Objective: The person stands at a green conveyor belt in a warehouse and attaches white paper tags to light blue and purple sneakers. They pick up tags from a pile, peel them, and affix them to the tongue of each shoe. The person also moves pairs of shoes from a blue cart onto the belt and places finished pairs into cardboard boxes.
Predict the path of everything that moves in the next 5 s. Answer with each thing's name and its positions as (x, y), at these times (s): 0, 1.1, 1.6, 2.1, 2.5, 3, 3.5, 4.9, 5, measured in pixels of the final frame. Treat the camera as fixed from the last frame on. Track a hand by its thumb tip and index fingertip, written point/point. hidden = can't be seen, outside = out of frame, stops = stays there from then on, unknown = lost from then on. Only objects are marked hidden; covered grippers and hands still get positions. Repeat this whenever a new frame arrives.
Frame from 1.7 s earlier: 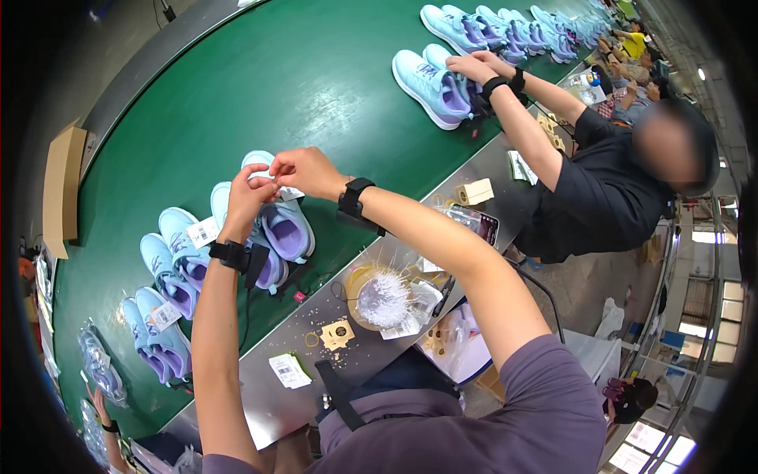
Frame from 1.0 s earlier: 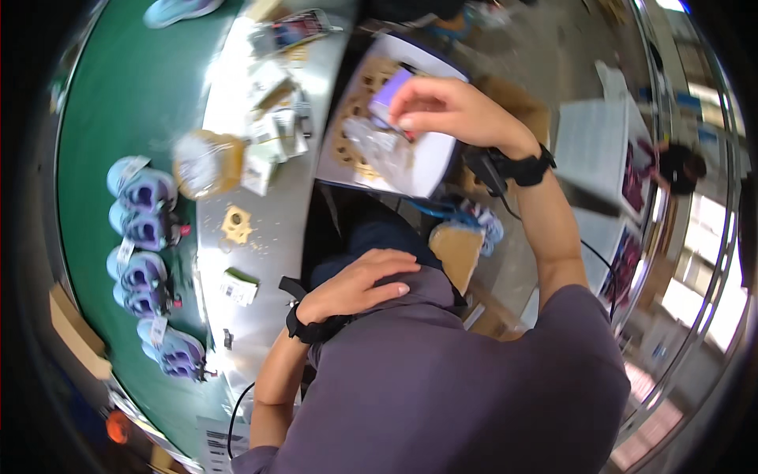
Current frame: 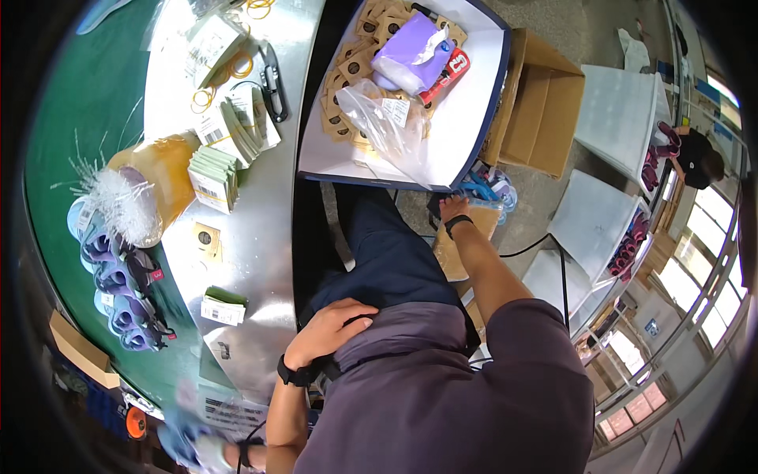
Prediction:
pair of light blue and purple sneakers: hidden (565, 214) (519, 200) (498, 192) (538, 215) (628, 286) hidden (53, 270) (56, 269)
pair of light blue and purple sneakers: hidden (475, 228) (475, 228) (472, 227) (500, 252) (583, 261) hidden (67, 190) (60, 136)
blue-framed stool with wooden seat: (465, 241) (456, 252) (448, 250) (448, 250) (448, 250) (448, 250) hidden hidden hidden
left hand: (370, 322)/(376, 311) (518, 227)/(516, 225) (486, 205)/(498, 205) (472, 196)/(468, 196) (514, 239)/(523, 230) (552, 337)/(595, 302) unknown
right hand: (440, 207)/(442, 205) (457, 222)/(466, 214) (473, 230)/(470, 237) (468, 218)/(459, 226) (496, 260)/(489, 256) (583, 276)/(577, 262) unknown

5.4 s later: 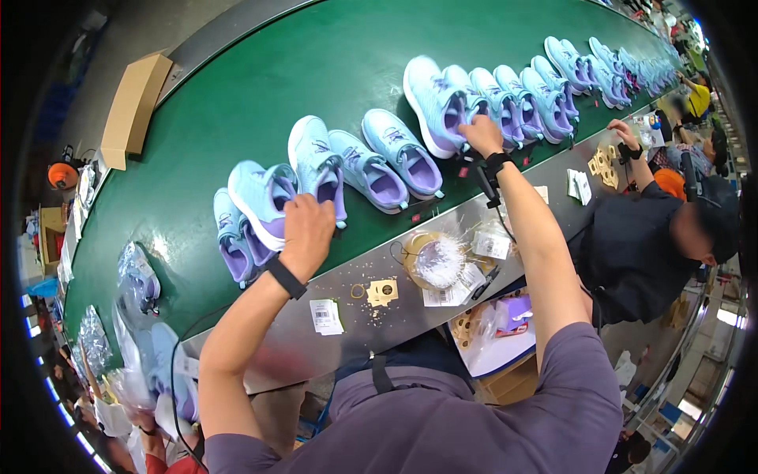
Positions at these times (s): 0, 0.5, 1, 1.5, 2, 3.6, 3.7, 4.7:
pair of light blue and purple sneakers: (290, 180) (355, 137) (351, 158) stops
pair of light blue and purple sneakers: (444, 104) (501, 77) (441, 94) (280, 160) (254, 206) (251, 212) stops
white barcode tag: hidden hidden hidden hidden hidden (436, 296) (439, 293) (501, 240)
left hand: (320, 219)/(320, 215) (386, 183)/(385, 178) (296, 186)/(281, 145) (119, 397)/(81, 329) unknown
right hand: (460, 127)/(471, 130) (510, 105)/(509, 108) (468, 128)/(467, 120) (287, 183)/(293, 182) (266, 231)/(277, 224) (488, 276)/(484, 272) (503, 265)/(501, 260) (550, 232)/(547, 223)

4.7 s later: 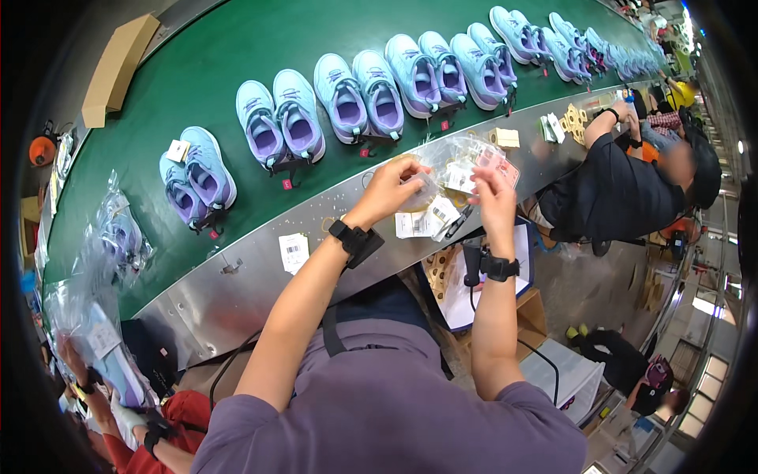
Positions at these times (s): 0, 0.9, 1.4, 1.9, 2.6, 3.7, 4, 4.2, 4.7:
white barcode tag: (420, 186) (436, 171) (363, 147) (334, 128) (330, 57) (301, 87) (308, 84) (303, 91) (299, 93)
left hand: (420, 182)/(421, 177) (438, 169)/(437, 163) (358, 144)/(348, 133) (332, 135)/(327, 126) (295, 88)/(296, 86) (287, 88)/(290, 83) (279, 90)/(285, 89) stops
right hand: (476, 178)/(473, 169) (527, 152)/(518, 142) (383, 139)/(384, 133) (342, 126)/(348, 123) (316, 35)/(316, 36) (299, 77)/(296, 81) (311, 65)/(306, 68) (313, 80)/(310, 81) (294, 86)/(296, 89)

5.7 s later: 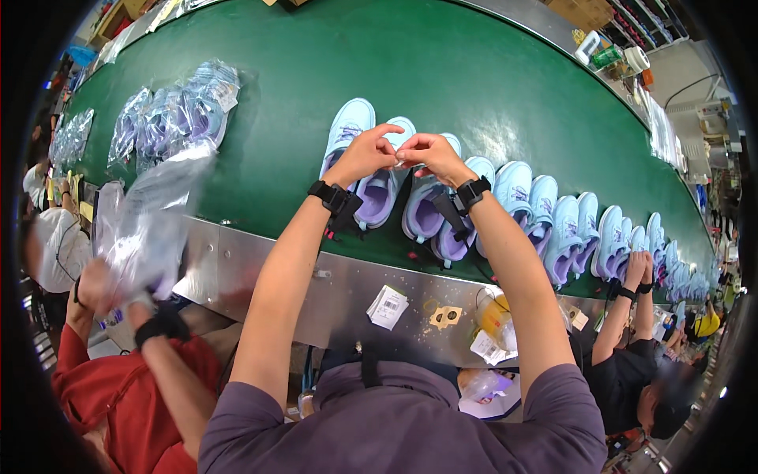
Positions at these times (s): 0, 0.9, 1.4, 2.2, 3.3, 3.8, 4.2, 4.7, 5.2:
white barcode tag: (400, 160) (433, 183) (433, 183) (433, 183) (433, 183) (433, 183) hidden hidden hidden
white barcode tag: hidden (399, 304) (423, 320) (544, 333) (534, 292) (535, 198) (517, 196) (496, 194) (476, 193)
small brown card tag: hidden (453, 315) (464, 327) hidden (547, 303) hidden hidden hidden (482, 197)
left hand: (396, 160)/(403, 134) (400, 301)/(388, 296) (431, 315)/(432, 310) (551, 332)/(553, 330) (537, 306)/(547, 302) (498, 211)/(495, 203) (461, 195)/(462, 194) (471, 192)/(470, 190) (467, 189)/(467, 187)
right hand: (402, 152)/(403, 152) (460, 320)/(465, 305) (466, 344)/(470, 341) (593, 321)/(590, 315) (551, 301)/(552, 292) (548, 199)/(544, 194) (503, 189)/(502, 180) (483, 192)/(481, 185) (493, 180)/(494, 164)

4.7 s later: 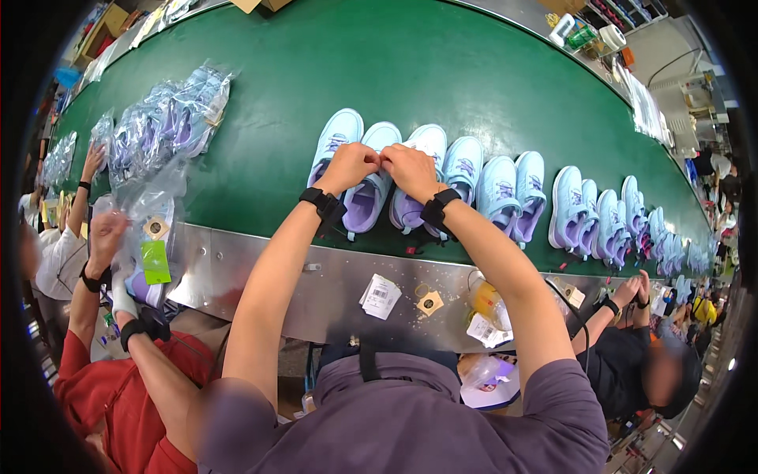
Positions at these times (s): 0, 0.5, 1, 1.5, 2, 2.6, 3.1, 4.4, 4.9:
pair of light blue and purple sneakers: (436, 180) (436, 180) (436, 180) (436, 180) (436, 180) (434, 175) (476, 191) stops
pair of light blue and purple sneakers: (510, 198) (510, 198) (510, 198) (510, 198) (510, 198) (505, 197) (538, 211) stops
white barcode tag: (401, 163) (384, 165) (380, 159) (375, 156) (376, 164) (377, 161) (377, 161) hidden hidden
white barcode tag: hidden hidden hidden hidden hidden (411, 300) (411, 300) (540, 312) (565, 296)
left hand: (374, 164)/(375, 163) (369, 162)/(371, 160) (361, 151)/(366, 148) (369, 149)/(361, 129) (367, 156)/(360, 133) (440, 242)/(436, 218) (463, 250)/(459, 234) (543, 316)/(544, 309) (568, 300)/(570, 293)
right hand: (386, 162)/(385, 156) (389, 148)/(386, 132) (394, 132)/(388, 130) (378, 139)/(377, 136) (374, 147)/(378, 138) (497, 264)/(494, 234) (519, 297)/(522, 287) (596, 290)/(593, 287) (637, 320)/(634, 313)

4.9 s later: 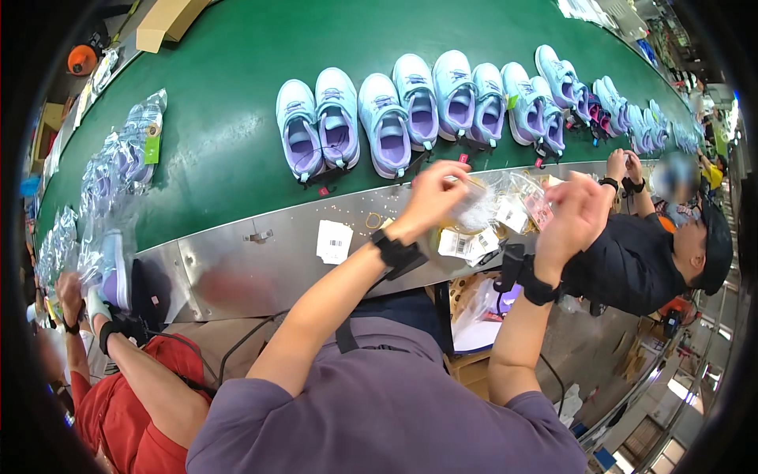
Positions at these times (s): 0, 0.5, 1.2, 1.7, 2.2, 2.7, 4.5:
white barcode tag: (469, 186) (417, 165) (400, 141) (380, 103) hidden hidden (355, 86)
left hand: (464, 188)/(464, 179) (409, 164)/(407, 153) (396, 144)/(392, 135) (375, 114)/(370, 106) (334, 107)/(337, 107) (335, 102)/(335, 102) (357, 115)/(342, 109)
right hand: (563, 177)/(555, 170) (429, 167)/(434, 142) (412, 135)/(415, 120) (380, 89)/(383, 85) (360, 85)/(351, 82) (347, 97)/(344, 91) (396, 78)/(394, 77)

